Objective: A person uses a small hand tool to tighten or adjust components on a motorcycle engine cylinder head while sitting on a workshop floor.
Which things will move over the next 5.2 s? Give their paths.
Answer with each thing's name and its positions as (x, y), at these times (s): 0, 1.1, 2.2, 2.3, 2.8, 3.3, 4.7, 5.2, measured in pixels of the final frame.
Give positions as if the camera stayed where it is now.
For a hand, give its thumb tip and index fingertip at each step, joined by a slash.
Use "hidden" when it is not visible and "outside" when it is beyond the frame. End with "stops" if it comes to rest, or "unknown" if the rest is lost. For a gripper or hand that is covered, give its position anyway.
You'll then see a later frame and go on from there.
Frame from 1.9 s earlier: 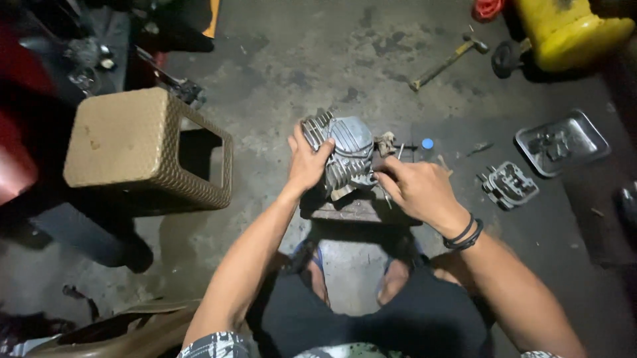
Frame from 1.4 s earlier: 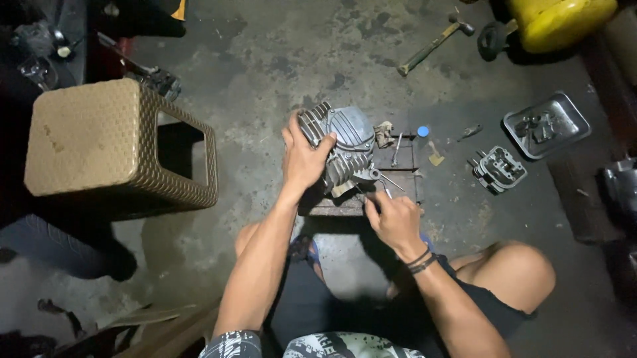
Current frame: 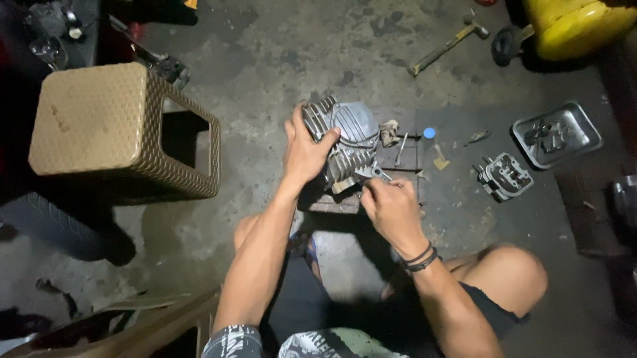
small thin metal hand tool: (360, 181) (361, 184) (362, 180) (359, 183) (358, 187) (359, 179) (343, 182) (343, 183)
right hand: (367, 189)/(366, 189) (368, 188)/(367, 190) (369, 187)/(369, 188) (367, 190)/(366, 195) (364, 194)/(364, 197) (365, 186)/(365, 187) (350, 188)/(353, 188) (349, 187)/(351, 189)

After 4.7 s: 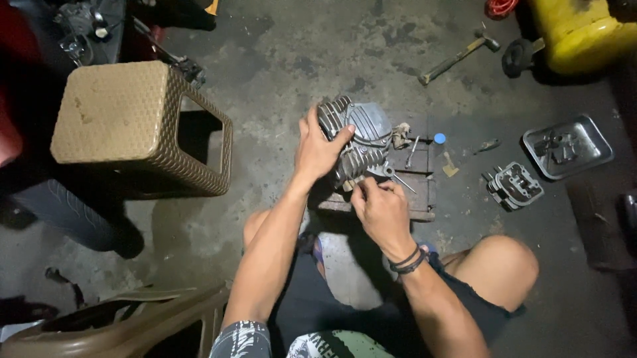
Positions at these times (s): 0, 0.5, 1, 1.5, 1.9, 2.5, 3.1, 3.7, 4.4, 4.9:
right hand: (360, 189)/(362, 189) (358, 188)/(361, 190) (356, 193)/(360, 194) (363, 193)/(367, 192) (365, 190)/(367, 193) (363, 179)/(366, 181) (361, 174)/(368, 176) (367, 172)/(372, 172) (365, 170)/(366, 176) (367, 171)/(367, 176)

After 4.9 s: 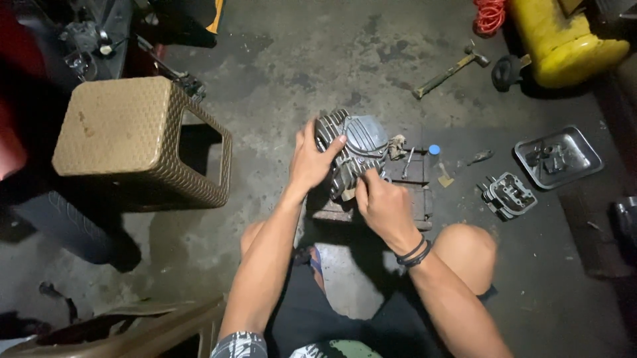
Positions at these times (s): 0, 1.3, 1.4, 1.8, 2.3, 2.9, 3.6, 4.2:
right hand: (364, 178)/(364, 183) (368, 193)/(369, 197) (370, 188)/(373, 188) (372, 179)/(372, 173) (356, 191)/(358, 194) (371, 190)/(368, 192) (359, 186)/(361, 187) (355, 194)/(357, 196)

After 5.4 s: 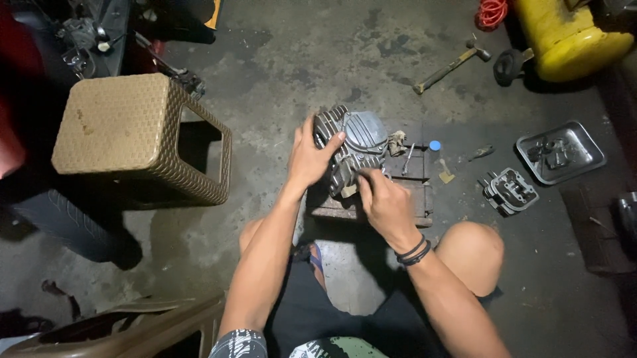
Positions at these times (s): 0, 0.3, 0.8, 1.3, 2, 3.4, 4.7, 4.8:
right hand: (361, 179)/(363, 175) (357, 187)/(358, 186) (362, 192)/(358, 190) (383, 185)/(380, 183) (375, 193)/(371, 185) (363, 199)/(364, 198) (350, 186)/(355, 188) (352, 192)/(354, 192)

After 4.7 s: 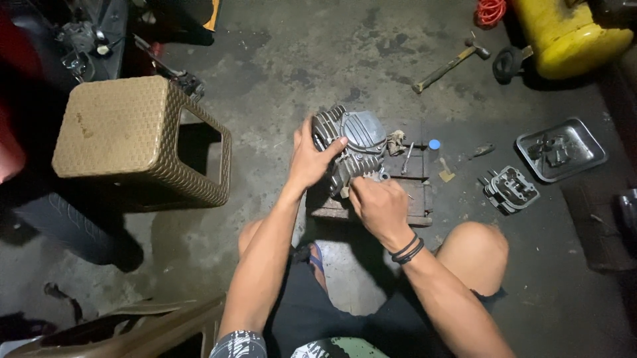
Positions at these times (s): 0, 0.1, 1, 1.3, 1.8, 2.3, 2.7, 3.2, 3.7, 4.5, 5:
small thin metal hand tool: hidden hidden (379, 174) (365, 167) (364, 162) (390, 152) (386, 158) (381, 157) (363, 165) (355, 166) (355, 163)
left hand: (347, 140)/(313, 115) (347, 140)/(312, 116) (352, 134)/(311, 112) (340, 139)/(312, 116) (336, 142)/(312, 115) (329, 148)/(308, 118) (330, 145)/(308, 119) (342, 143)/(319, 114) (349, 145)/(328, 111) stops
right hand: (349, 187)/(355, 188) (351, 192)/(354, 192) (390, 178)/(387, 179) (378, 173)/(373, 167) (372, 164)/(374, 160) (399, 157)/(403, 147) (391, 162)/(389, 154) (390, 158)/(381, 150) (365, 168)/(363, 160) (358, 173)/(360, 162) (361, 168)/(363, 163)

